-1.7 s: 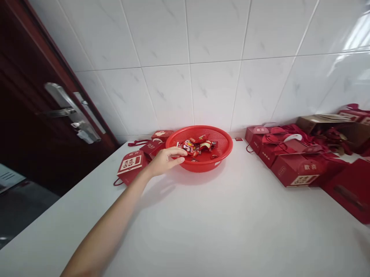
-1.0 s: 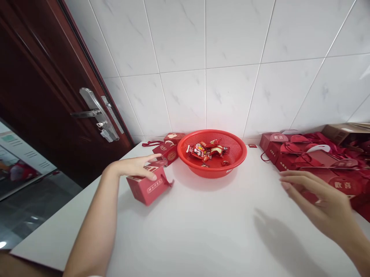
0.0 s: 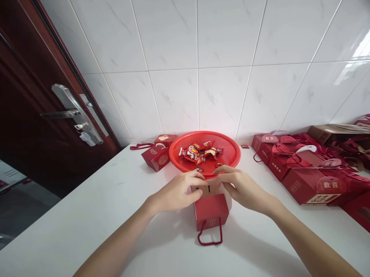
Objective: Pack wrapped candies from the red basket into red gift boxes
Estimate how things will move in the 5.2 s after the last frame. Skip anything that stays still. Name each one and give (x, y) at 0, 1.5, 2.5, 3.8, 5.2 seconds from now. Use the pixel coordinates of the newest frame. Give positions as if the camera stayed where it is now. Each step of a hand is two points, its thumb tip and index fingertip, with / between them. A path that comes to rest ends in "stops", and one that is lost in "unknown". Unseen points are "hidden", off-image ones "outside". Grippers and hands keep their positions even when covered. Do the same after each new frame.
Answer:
red gift box with red cord handle: (210, 205) (205, 212) (206, 204) stops
left hand: (203, 191)/(213, 190) (193, 232)/(193, 198) (195, 161)/(196, 155) (208, 146)/(209, 142) (217, 135)/(213, 142)
right hand: (226, 181)/(218, 193) (222, 224)/(216, 183) (213, 142)/(214, 145) (209, 146)/(212, 143) (212, 143)/(214, 139)

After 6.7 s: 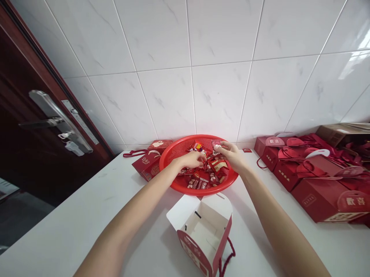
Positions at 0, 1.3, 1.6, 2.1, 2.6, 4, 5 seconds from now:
left hand: (201, 166)/(207, 163) (203, 155)/(202, 157) (199, 151)/(197, 154) (217, 177)/(222, 162) (216, 176)/(205, 173) (205, 142)/(208, 138) (205, 155)/(205, 154)
right hand: (212, 147)/(215, 148) (212, 146)/(215, 149) (212, 148)/(214, 149) (215, 144)/(217, 148) (217, 143)/(220, 146) (216, 142)/(217, 146) (207, 150)/(212, 158)

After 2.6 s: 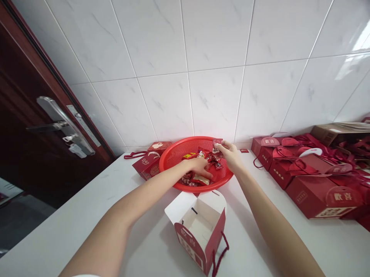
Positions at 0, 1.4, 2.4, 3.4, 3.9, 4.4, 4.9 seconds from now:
bunch of red wrapped candies: (217, 145) (215, 146) (208, 152) (229, 140) (239, 138) (241, 139) (220, 157)
dark red and white wrapped candy: hidden hidden hidden hidden hidden (217, 166) (200, 165)
left hand: (213, 176)/(202, 174) (202, 143)/(205, 140) (201, 155)/(202, 154) (208, 169)/(214, 168) (214, 176)/(222, 168) (212, 172)/(218, 169) (201, 172)/(200, 159)
right hand: (213, 144)/(216, 147) (212, 143)/(213, 147) (202, 151)/(208, 158) (220, 140)/(225, 143) (230, 138)/(232, 141) (231, 139)/(233, 140) (211, 163)/(211, 162)

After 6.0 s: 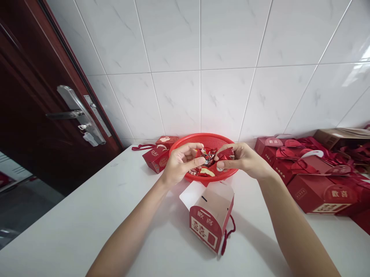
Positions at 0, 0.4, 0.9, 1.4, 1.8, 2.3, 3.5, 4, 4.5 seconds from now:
red gift box with red cord handle: (210, 217) (210, 217) (210, 217) (210, 217) (210, 217) (210, 217) (210, 217) (212, 227) (220, 230)
bunch of red wrapped candies: (225, 156) (225, 157) (223, 162) (222, 166) (223, 165) (227, 162) (231, 164) (221, 202) (221, 199)
dark red and white wrapped candy: (206, 155) (207, 156) (204, 162) (203, 163) (204, 164) hidden hidden hidden hidden
left hand: (206, 160)/(204, 148) (206, 160)/(204, 148) (210, 168)/(208, 155) (211, 171)/(210, 162) (213, 170)/(213, 159) (206, 156)/(207, 156) (207, 167)/(204, 165) (202, 238)/(205, 203) (204, 226)/(212, 208)
right hand: (217, 168)/(215, 160) (216, 168)/(214, 160) (212, 174)/(212, 167) (212, 176)/(212, 170) (213, 176)/(212, 171) (218, 172)/(215, 164) (224, 175)/(222, 169) (220, 214)/(213, 210) (216, 211)/(212, 208)

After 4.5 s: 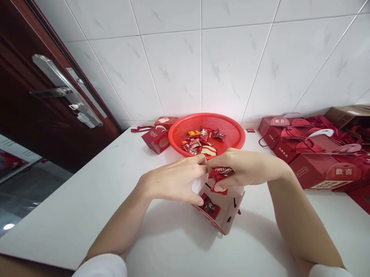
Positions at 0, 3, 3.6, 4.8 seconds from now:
red gift box with red cord handle: (219, 203) hidden (208, 199) (204, 201)
bunch of red wrapped candies: (221, 176) (207, 202) hidden hidden
right hand: (216, 187)/(211, 184) (227, 199)/(218, 190) (220, 181)/(221, 167) (229, 206)/(234, 209)

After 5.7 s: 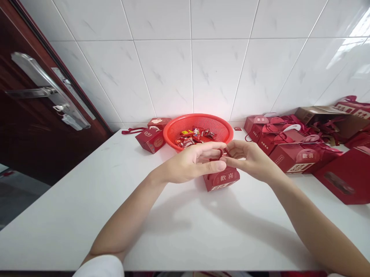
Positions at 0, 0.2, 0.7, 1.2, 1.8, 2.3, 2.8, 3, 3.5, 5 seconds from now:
red gift box with red cord handle: (221, 173) (221, 172) (272, 174) (316, 178) (315, 178) (320, 177) stops
red gift box with gold cord handle: (150, 139) (150, 139) (150, 139) (150, 139) (150, 139) (150, 139) (148, 140) (147, 136) (208, 173) (213, 181)
left hand: (227, 167)/(228, 146) (231, 174)/(231, 144) (221, 168)/(225, 149) (219, 163)/(223, 152) (219, 168)/(223, 157) (168, 124)/(166, 121) (151, 141)/(148, 125) (142, 140)/(136, 115) (196, 193)/(209, 141) (213, 172)/(207, 176)
right hand: (219, 159)/(221, 157) (222, 160)/(220, 158) (288, 150)/(286, 148) (326, 155)/(326, 153) (309, 154)/(320, 155) (300, 155)/(299, 148) (245, 173)/(241, 173) (242, 173)/(236, 172) (217, 164)/(212, 162) (226, 180)/(226, 174)

